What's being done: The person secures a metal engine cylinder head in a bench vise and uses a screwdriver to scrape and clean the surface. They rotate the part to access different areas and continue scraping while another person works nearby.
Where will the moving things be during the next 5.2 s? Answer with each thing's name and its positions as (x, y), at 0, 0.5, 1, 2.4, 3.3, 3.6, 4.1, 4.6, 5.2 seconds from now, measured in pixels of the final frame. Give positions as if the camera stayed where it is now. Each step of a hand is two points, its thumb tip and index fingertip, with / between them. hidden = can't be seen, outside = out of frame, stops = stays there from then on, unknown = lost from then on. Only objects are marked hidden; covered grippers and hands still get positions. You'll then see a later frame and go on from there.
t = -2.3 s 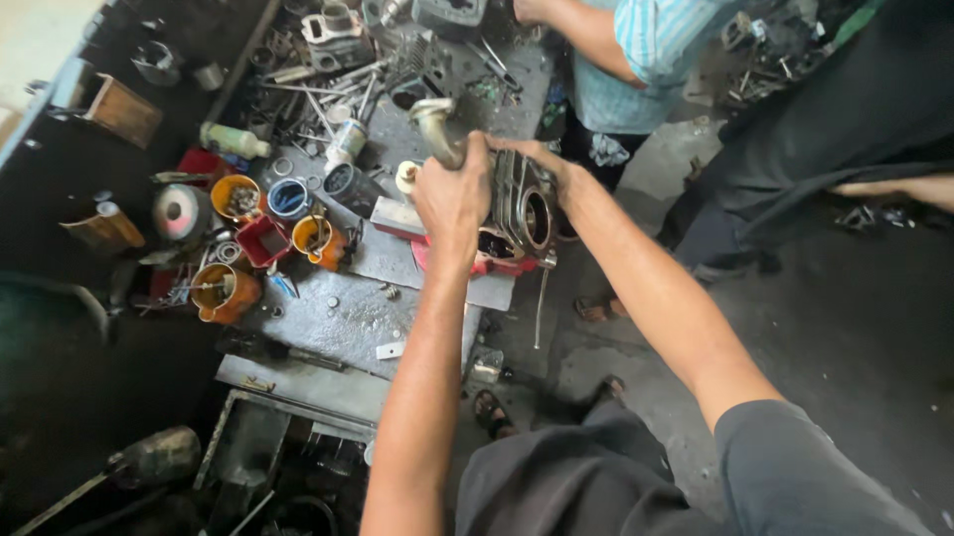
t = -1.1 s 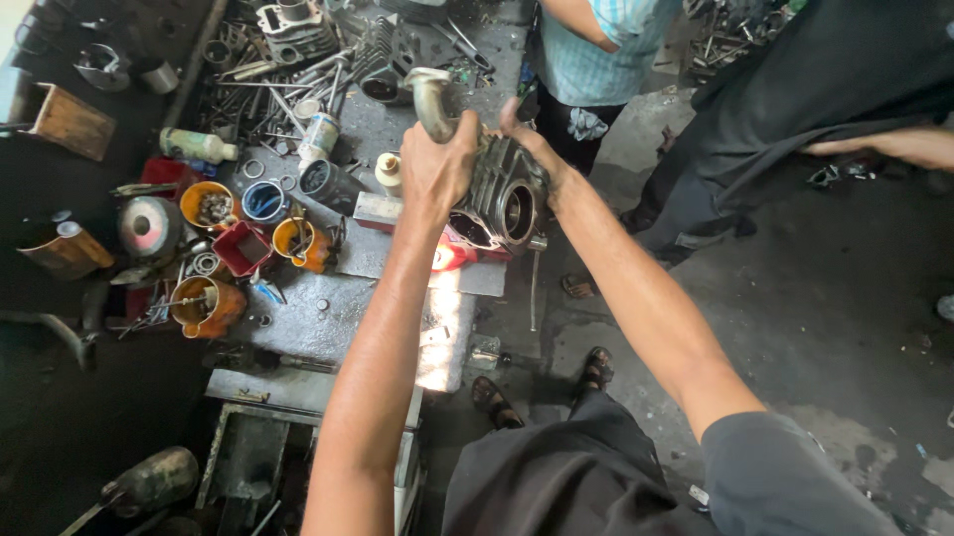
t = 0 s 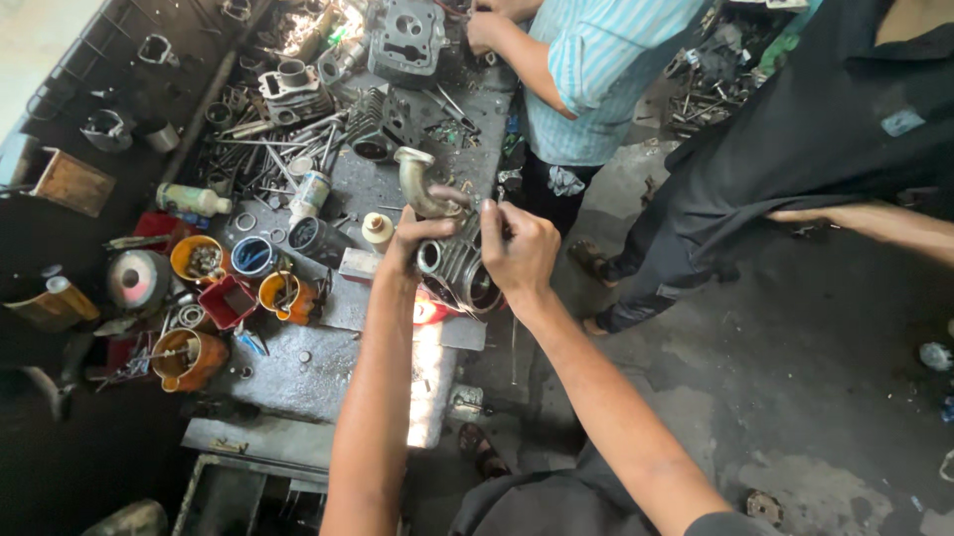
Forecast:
finned cylinder head with curved intake pipe: (462, 261) (462, 258) (473, 244) (483, 244) (481, 223) (479, 231) (466, 240) (464, 237) (471, 248)
left hand: (447, 232)/(459, 196) (426, 215)/(444, 197) (428, 216)/(436, 198) (434, 226)/(435, 205) (533, 194)/(436, 218) (529, 216)/(454, 209) (504, 238)/(436, 216) (497, 240)/(423, 208) (496, 252)/(433, 206)
right hand: (489, 205)/(496, 229) (485, 191)/(496, 212) (490, 179)/(505, 200) (486, 174)/(507, 193) (431, 198)/(408, 207) (427, 191)/(412, 213) (436, 188)/(412, 207) (446, 180)/(423, 194) (462, 188)/(438, 198)

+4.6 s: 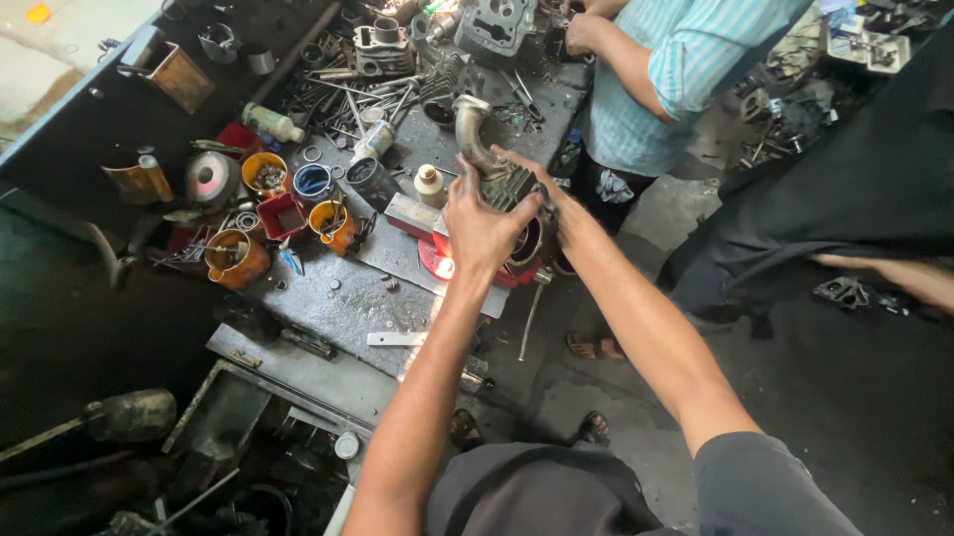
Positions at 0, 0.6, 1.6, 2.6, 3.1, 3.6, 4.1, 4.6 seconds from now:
finned cylinder head with curved intake pipe: (507, 201) (511, 212) (493, 226) (503, 214) stops
left hand: (537, 202)/(477, 161) (535, 213)/(486, 163) (475, 151)/(504, 164) (465, 157)/(485, 159) (461, 161)/(478, 166) (470, 159)/(484, 166) (471, 157)/(494, 162) (464, 164)/(485, 162)
right hand: (502, 149)/(478, 159) (514, 158)/(490, 165) (523, 174)/(528, 187) (540, 152)/(542, 163) (567, 161)/(557, 163) (560, 156)/(553, 177) (551, 150)/(544, 168) (538, 150)/(538, 170)

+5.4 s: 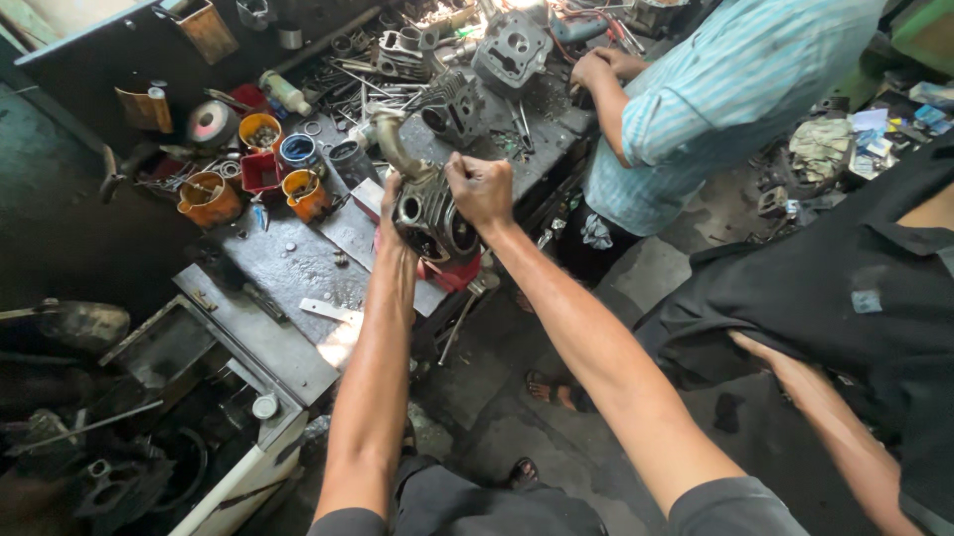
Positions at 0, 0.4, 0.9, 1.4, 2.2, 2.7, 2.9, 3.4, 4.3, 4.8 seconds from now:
finned cylinder head with curved intake pipe: (434, 217) (437, 216) (436, 215) (433, 215) (425, 209) (417, 217) (416, 217) (435, 215) (428, 220) (453, 224)
left hand: (398, 172)/(423, 169) (395, 173)/(421, 169) (390, 180)/(413, 171) (384, 186)/(397, 173) (416, 161)/(408, 168) (423, 172)/(423, 176) (427, 175)/(425, 177) (415, 180)/(424, 161) (381, 196)/(401, 176) (405, 210)/(415, 182)
right hand: (453, 156)/(458, 182) (452, 152)/(461, 176) (448, 149)/(465, 174) (437, 149)/(455, 170) (452, 171)/(445, 186) (455, 180)/(453, 201) (457, 189)/(452, 198) (453, 151)/(457, 168) (451, 165)/(454, 161) (464, 171)/(460, 171)

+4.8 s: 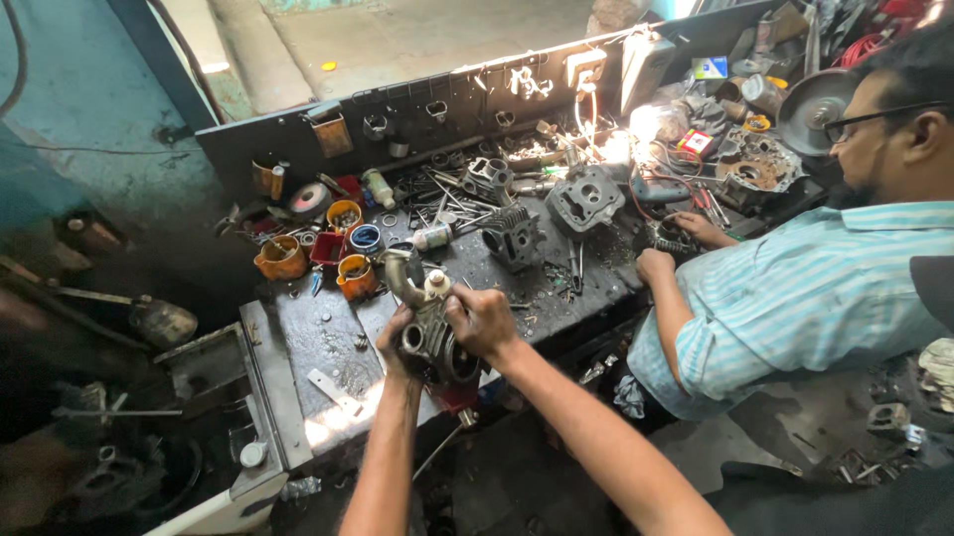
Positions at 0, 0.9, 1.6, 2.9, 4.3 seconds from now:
finned cylinder head with curved intake pipe: (437, 341) (439, 338) (444, 346) outside outside
left hand: (404, 315)/(427, 293) (401, 315)/(418, 293) (397, 330)/(408, 310) outside/(296, 530) outside
right hand: (451, 299)/(453, 298) (452, 294)/(444, 283) (447, 296)/(437, 290) (527, 385)/(519, 393) outside

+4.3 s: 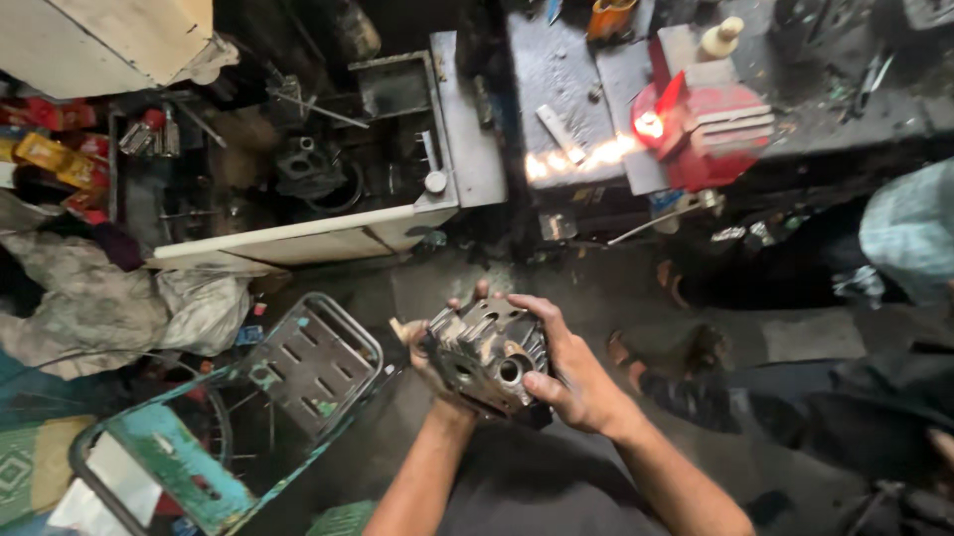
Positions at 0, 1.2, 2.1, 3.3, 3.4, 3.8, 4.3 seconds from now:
finned cylinder head with curved intake pipe: (489, 357) (467, 291) (561, 113) (543, 48) stops
steel handle rod of red vise: (653, 223) (653, 223) (653, 223) (623, 254) (618, 258) (615, 262) (619, 251)
left hand: (422, 329)/(454, 307) (405, 250)/(428, 239) (550, 39)/(569, 51) (484, 31)/(487, 33) (478, 22)/(482, 25) outside (581, 28)/(587, 16)
right hand: (523, 379)/(515, 294) (541, 261)/(530, 252) (655, 237)/(638, 232) (604, 241)/(615, 244) (604, 243)/(613, 246) (605, 249)/(613, 248) (606, 240)/(617, 240)

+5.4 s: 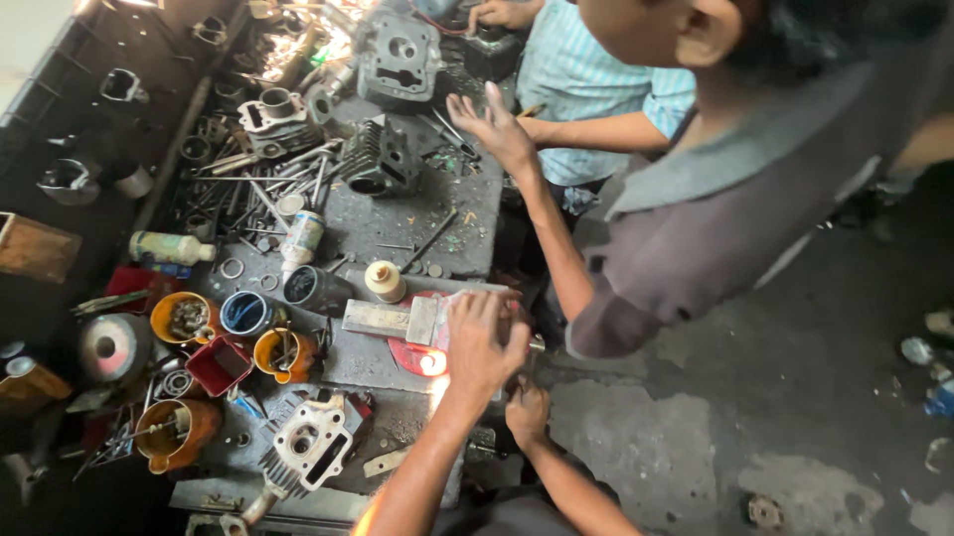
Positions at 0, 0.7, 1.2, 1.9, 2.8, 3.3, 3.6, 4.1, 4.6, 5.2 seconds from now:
finned cylinder head with curved intake pipe: (312, 442) (312, 442) (312, 442) (312, 442) (312, 442) (312, 442) (312, 442) (312, 442) (312, 442) (341, 436)
steel handle rod of red vise: (529, 372) (532, 364) (540, 368) (535, 357) (542, 282) (553, 310) (548, 373) (545, 383) (542, 401) (558, 397)
left hand: (518, 317)/(512, 296) (510, 331)/(512, 318) (505, 338)/(506, 329) (497, 340)/(501, 311) (496, 337)/(515, 298) (495, 347)/(523, 301) (494, 350)/(519, 304) (371, 333)/(390, 277) (132, 347)/(128, 343) (340, 480)/(280, 448)
right hand: (519, 383)/(512, 382) (512, 344)/(508, 333) (534, 370)/(510, 373) (548, 335)/(538, 325) (532, 207)/(527, 195) (552, 245)/(539, 243) (528, 438)/(525, 439) (514, 466)/(503, 460) (551, 402)/(541, 404) (569, 379)/(562, 369)

